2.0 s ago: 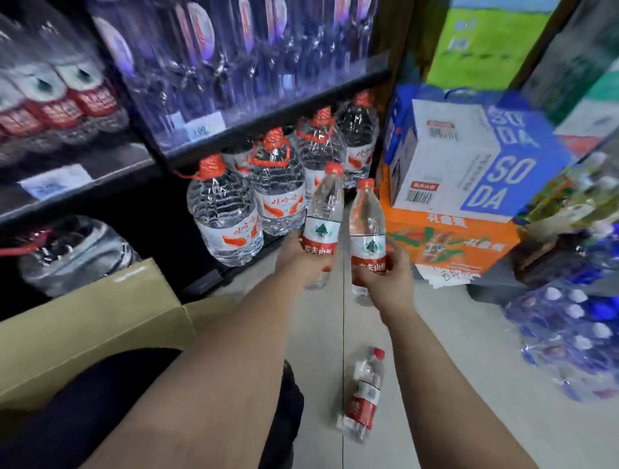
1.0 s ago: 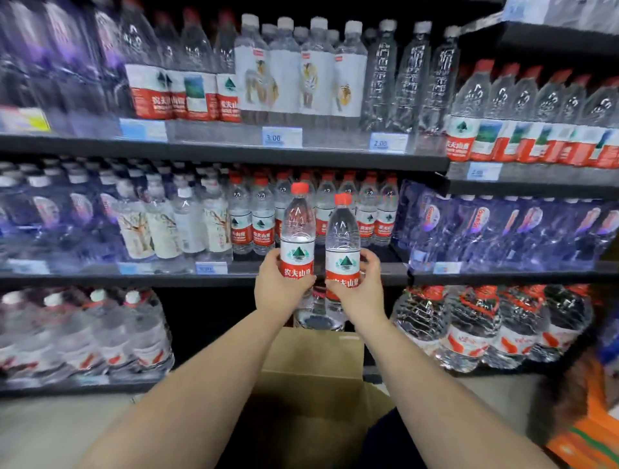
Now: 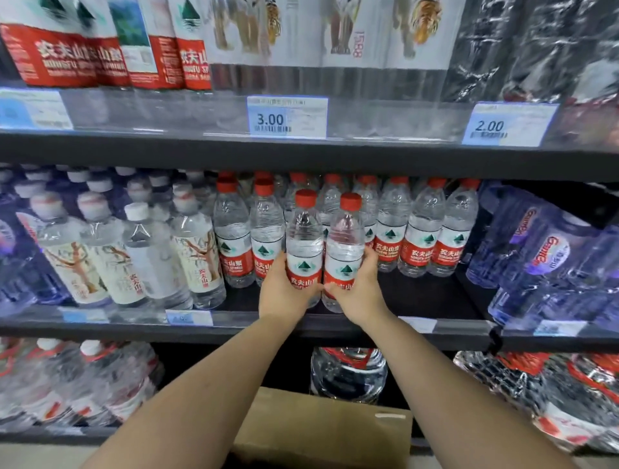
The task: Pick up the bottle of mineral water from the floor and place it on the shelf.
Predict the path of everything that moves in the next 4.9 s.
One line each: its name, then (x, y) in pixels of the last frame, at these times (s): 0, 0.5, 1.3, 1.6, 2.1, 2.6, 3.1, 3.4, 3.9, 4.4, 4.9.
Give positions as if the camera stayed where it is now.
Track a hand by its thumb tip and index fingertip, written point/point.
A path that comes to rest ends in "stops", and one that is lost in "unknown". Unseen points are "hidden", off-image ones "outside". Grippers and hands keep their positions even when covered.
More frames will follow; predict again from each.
small red-capped water bottle: (343, 254) (335, 244) stops
small red-capped water bottle: outside outside outside outside outside outside outside outside outside outside (476, 340)
left hand: (322, 286)/(302, 253) (311, 275)/(287, 266) (370, 302)/(368, 281) (573, 452)/(562, 404) outside outside outside outside outside outside (365, 363)/(369, 317)
right hand: (323, 285)/(354, 245) (317, 277)/(343, 242) (413, 302)/(411, 286) outside/(605, 444) outside outside outside outside outside outside (436, 389)/(460, 335)

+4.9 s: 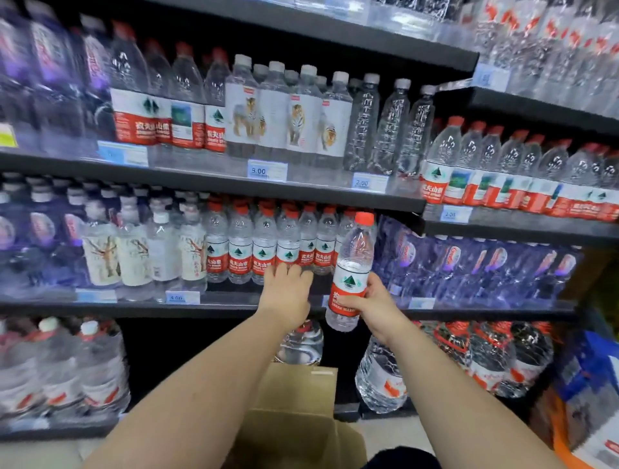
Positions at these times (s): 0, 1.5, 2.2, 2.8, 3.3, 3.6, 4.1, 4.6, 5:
small red-capped water bottle: (351, 274) (309, 246) stops
small red-capped water bottle: hidden hidden outside outside outside outside outside (181, 280) (314, 252)
small red-capped water bottle: hidden hidden outside outside outside outside (37, 375) (227, 287) (345, 259)
left hand: (303, 296)/(306, 275) (245, 294)/(243, 281) outside outside outside outside (5, 392)/outside (201, 281)/(185, 272) (325, 260)/(315, 249)
right hand: (337, 305)/(348, 279) (263, 295)/(264, 285) (30, 456)/(12, 436) outside outside outside (32, 406)/(40, 387) (220, 303)/(224, 283) (334, 276)/(338, 262)

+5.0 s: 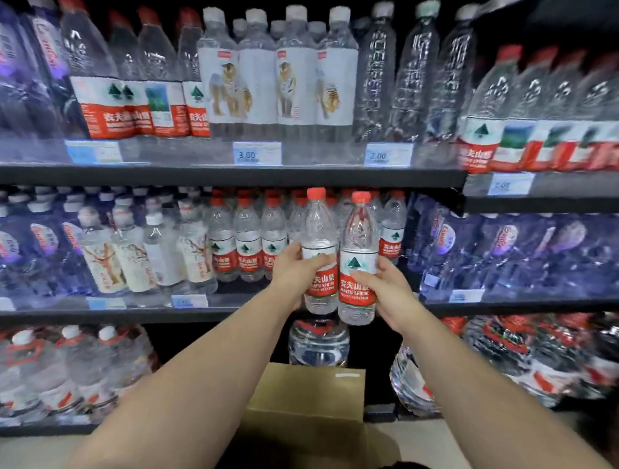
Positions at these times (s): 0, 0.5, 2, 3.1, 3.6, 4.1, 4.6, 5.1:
small red-capped water bottle: (319, 253) (345, 242) (350, 237) stops
small red-capped water bottle: (359, 259) (373, 244) (376, 238) stops
left hand: (336, 259)/(324, 246) (357, 252)/(350, 235) (346, 262)/(342, 255) outside outside outside outside outside
right hand: (349, 277)/(355, 260) (365, 262)/(369, 241) (364, 260)/(379, 248) outside outside outside outside outside

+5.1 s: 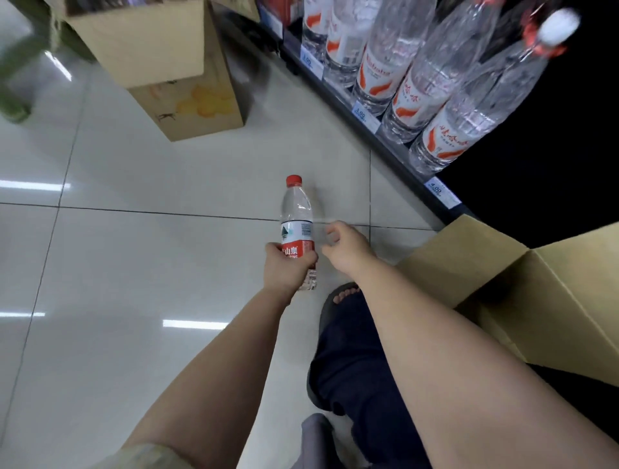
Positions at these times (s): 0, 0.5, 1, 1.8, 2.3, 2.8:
small red-capped water bottle: (298, 233) (479, 97) hidden hidden outside outside
left hand: (315, 255)/(289, 249) (483, 202)/(463, 114) unknown
right hand: (323, 243)/(324, 230) (504, 150)/(503, 113) unknown

